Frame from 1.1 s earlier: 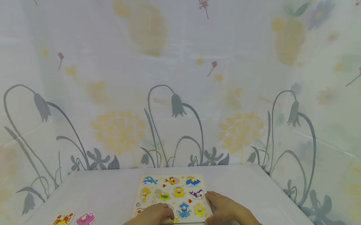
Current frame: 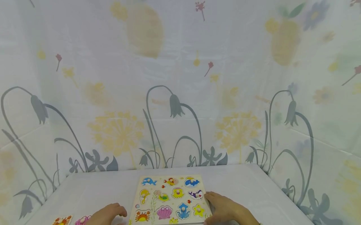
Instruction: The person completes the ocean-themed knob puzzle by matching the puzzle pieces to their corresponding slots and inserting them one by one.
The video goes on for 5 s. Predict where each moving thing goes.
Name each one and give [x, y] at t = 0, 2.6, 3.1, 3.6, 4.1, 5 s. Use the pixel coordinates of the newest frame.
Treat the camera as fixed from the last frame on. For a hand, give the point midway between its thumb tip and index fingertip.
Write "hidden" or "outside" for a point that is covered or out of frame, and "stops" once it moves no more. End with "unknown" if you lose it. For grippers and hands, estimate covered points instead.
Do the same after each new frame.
pink shell puzzle piece: [83, 221] hidden [102, 214] [116, 210] [131, 208] [150, 212]

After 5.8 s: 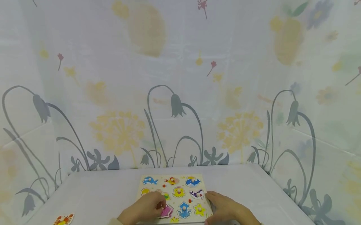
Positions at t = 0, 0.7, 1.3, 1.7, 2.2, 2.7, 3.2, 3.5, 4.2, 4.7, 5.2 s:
left hand: [166, 209] [168, 209] [168, 210] [168, 210] [168, 209] [159, 210] [146, 213] [138, 212] [111, 214] [95, 212] [84, 211]

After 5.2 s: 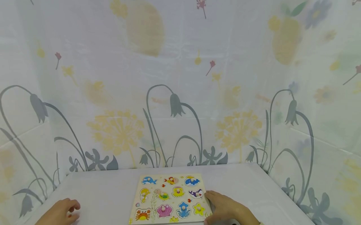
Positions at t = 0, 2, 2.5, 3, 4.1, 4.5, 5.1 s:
orange crab puzzle piece: hidden hidden hidden [78, 216] [117, 206] [127, 208] [137, 211]

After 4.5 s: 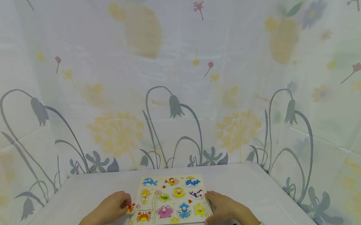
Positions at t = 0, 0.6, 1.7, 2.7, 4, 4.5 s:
orange crab puzzle piece: [127, 209] [138, 212] [144, 214] stops
left hand: [130, 207] [139, 210] [147, 211] [146, 213] stops

